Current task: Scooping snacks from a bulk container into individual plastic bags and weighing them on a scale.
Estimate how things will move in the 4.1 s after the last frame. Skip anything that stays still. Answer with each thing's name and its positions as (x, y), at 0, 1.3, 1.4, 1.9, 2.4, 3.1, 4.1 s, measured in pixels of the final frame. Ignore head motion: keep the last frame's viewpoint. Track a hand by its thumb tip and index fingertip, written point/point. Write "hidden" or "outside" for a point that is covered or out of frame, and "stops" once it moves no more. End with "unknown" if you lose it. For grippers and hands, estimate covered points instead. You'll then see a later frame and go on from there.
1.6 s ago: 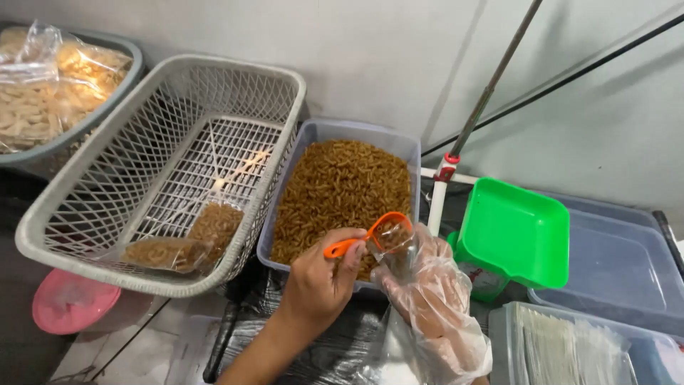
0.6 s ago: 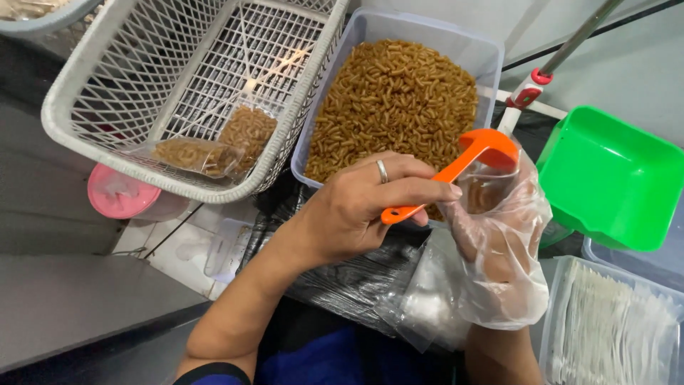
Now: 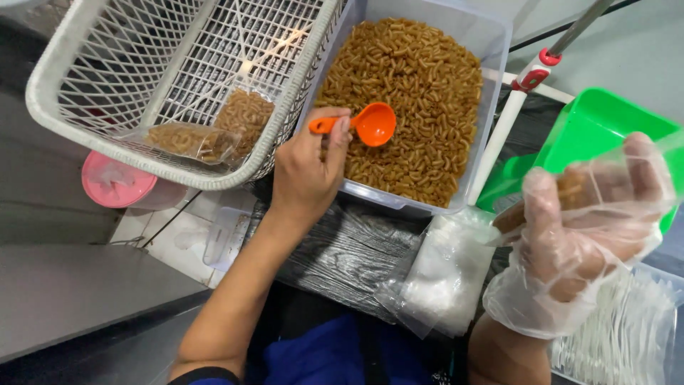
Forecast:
orange plastic scoop: (357, 123) (371, 146) (371, 146) (371, 146) (371, 146) (372, 142) (379, 133)
clear bag of brown snacks: (566, 195) (499, 209) (494, 208) (462, 205) (448, 203) (470, 196) (482, 181)
left hand: (343, 127)/(346, 115) (311, 208)/(307, 209) (302, 215)/(306, 209) (363, 233)/(357, 221) (416, 200)/(427, 172) (317, 158)/(319, 149) (375, 114)/(370, 121)
right hand: (539, 166)/(633, 140) (470, 191)/(537, 147) (462, 192)/(528, 149) (434, 232)/(462, 158) (427, 217)/(460, 162) (446, 215)/(479, 153) (456, 199)/(489, 144)

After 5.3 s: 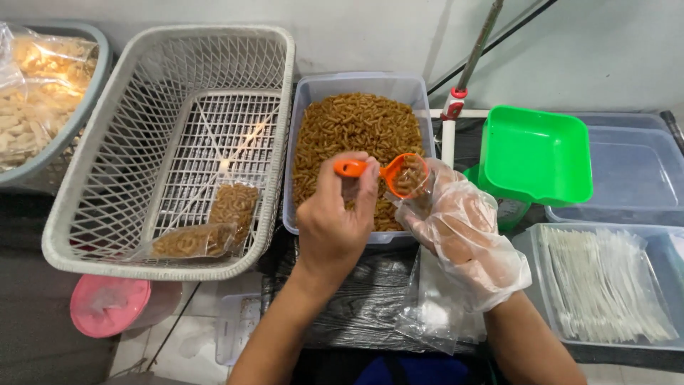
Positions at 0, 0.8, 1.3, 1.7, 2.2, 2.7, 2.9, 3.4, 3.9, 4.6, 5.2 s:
orange plastic scoop: (384, 173) (372, 176) (341, 185) (350, 191) (353, 195) (353, 196) (353, 196) (371, 195) (358, 189) (360, 174) (330, 156)
clear bag of brown snacks: (417, 192) (418, 185) (458, 185) (516, 147) (551, 131) (549, 132) (548, 133) (558, 149) (453, 205) (403, 181) (427, 163)
left hand: (376, 168)/(366, 160) (347, 231)/(347, 219) (338, 188)/(334, 179) (343, 194)/(337, 185) (347, 196)/(341, 192) (348, 197)/(341, 193) (347, 197)/(341, 192) (373, 204)/(366, 203) (348, 176)/(342, 179) (364, 178)/(350, 171) (336, 197)/(333, 183)
right hand: (400, 213)/(423, 165) (382, 191)/(412, 148) (414, 169)/(480, 120) (489, 118)/(535, 90) (527, 110)/(588, 85) (527, 117)/(614, 83) (522, 123)/(590, 87) (529, 124)/(576, 96) (443, 226)/(456, 185) (389, 193)/(415, 150) (398, 174)/(435, 125)

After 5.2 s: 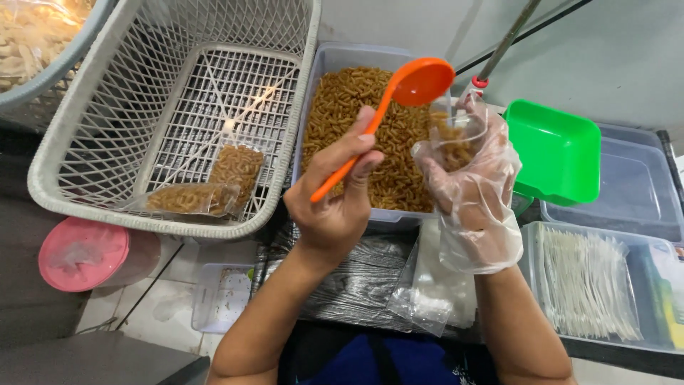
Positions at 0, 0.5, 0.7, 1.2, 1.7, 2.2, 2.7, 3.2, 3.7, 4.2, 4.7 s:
orange plastic scoop: (383, 109) (369, 144) (372, 157) (368, 164) (365, 165) (364, 168) (382, 190) stops
clear bag of brown snacks: (455, 141) (492, 147) (475, 150) (616, 111) (579, 125) (585, 126) (576, 123) (576, 159) (435, 220) (406, 258) (395, 266)
left hand: (379, 155)/(379, 140) (371, 150)/(365, 138) (375, 158)/(369, 151) (369, 162)/(363, 159) (368, 165)/(362, 161) (369, 165)/(361, 160) (405, 214)/(388, 205) (424, 251)/(406, 197) (420, 271)/(417, 195) (429, 290)/(428, 251) (418, 284)/(428, 260)
right hand: (423, 149)/(469, 103) (442, 137)/(515, 95) (436, 152)/(496, 112) (591, 96)/(649, 80) (557, 110)/(606, 94) (571, 117)/(653, 86) (545, 119)/(587, 102) (510, 157)/(553, 131) (414, 256)/(493, 157) (427, 257)/(444, 264) (428, 278)/(415, 250)

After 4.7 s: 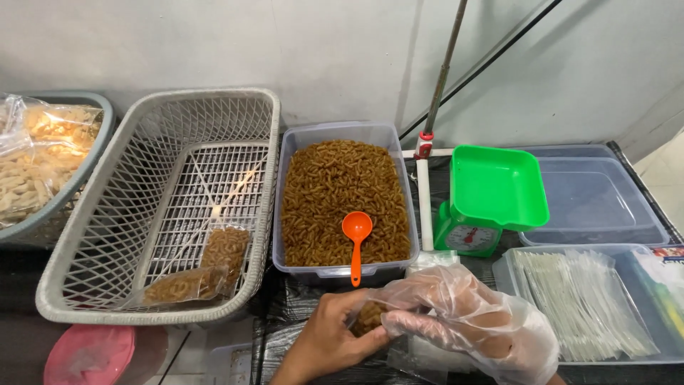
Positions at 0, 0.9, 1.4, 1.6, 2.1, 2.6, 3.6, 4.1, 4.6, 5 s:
left hand: (393, 331)/(398, 305) (365, 296)/(369, 288) (374, 300)/(370, 290) (374, 300)/(371, 291) (372, 303)/(369, 294) (368, 302)/(371, 294) (366, 313)/(364, 306) (355, 312)/(354, 308) (352, 309)/(350, 307) (347, 302)/(347, 307)
right hand: (402, 323)/(387, 297) (397, 300)/(397, 290) (392, 296)/(389, 287) (388, 298)/(387, 289) (397, 297)/(402, 308) (397, 299)/(394, 294) (385, 307)/(378, 309) (385, 303)/(382, 302) (385, 310)/(391, 305) (389, 307)/(393, 303)

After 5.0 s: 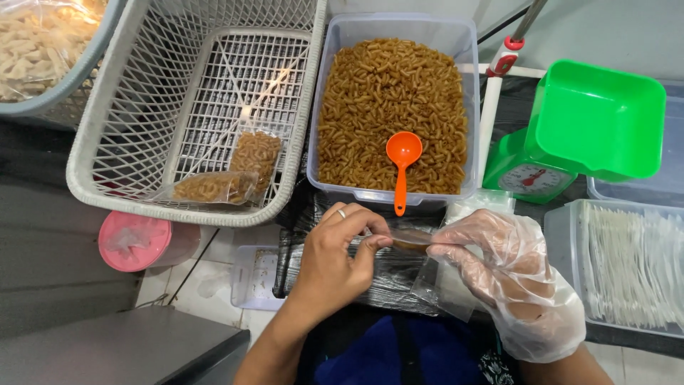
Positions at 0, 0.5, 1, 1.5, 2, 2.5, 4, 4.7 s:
clear bag of brown snacks: (409, 240) (412, 243) (412, 251) (403, 243) (308, 189) (170, 108) (228, 156) (228, 156)
left hand: (391, 232)/(390, 238) (402, 234)/(398, 236) (406, 236)/(400, 235) (386, 234)/(390, 234) (232, 170)/(230, 182) (174, 167)/(86, 152) (462, 260)/(467, 246) (474, 274)/(470, 253)
right hand: (434, 244)/(439, 240) (430, 235)/(434, 233) (430, 232)/(438, 224) (425, 231)/(439, 228) (319, 267)/(302, 192) (202, 151)/(196, 130) (483, 201)/(481, 202) (487, 215)/(484, 214)

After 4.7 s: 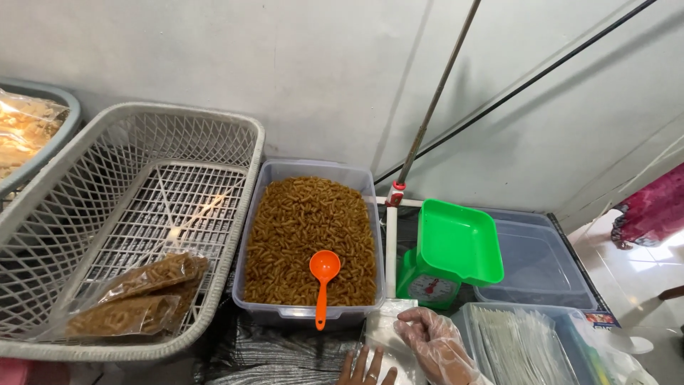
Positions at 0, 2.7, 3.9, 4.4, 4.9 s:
empty clear plastic bag: hidden (300, 366) (331, 335) stops
left hand: outside/(395, 367) (355, 350)/(357, 329) (306, 334)/(283, 296) (294, 324)/(287, 317) (282, 321)/(284, 328)
right hand: (401, 323)/(399, 323) (355, 378)/(353, 376) (371, 364)/(355, 337) (375, 368)/(363, 343) (379, 367)/(367, 328)

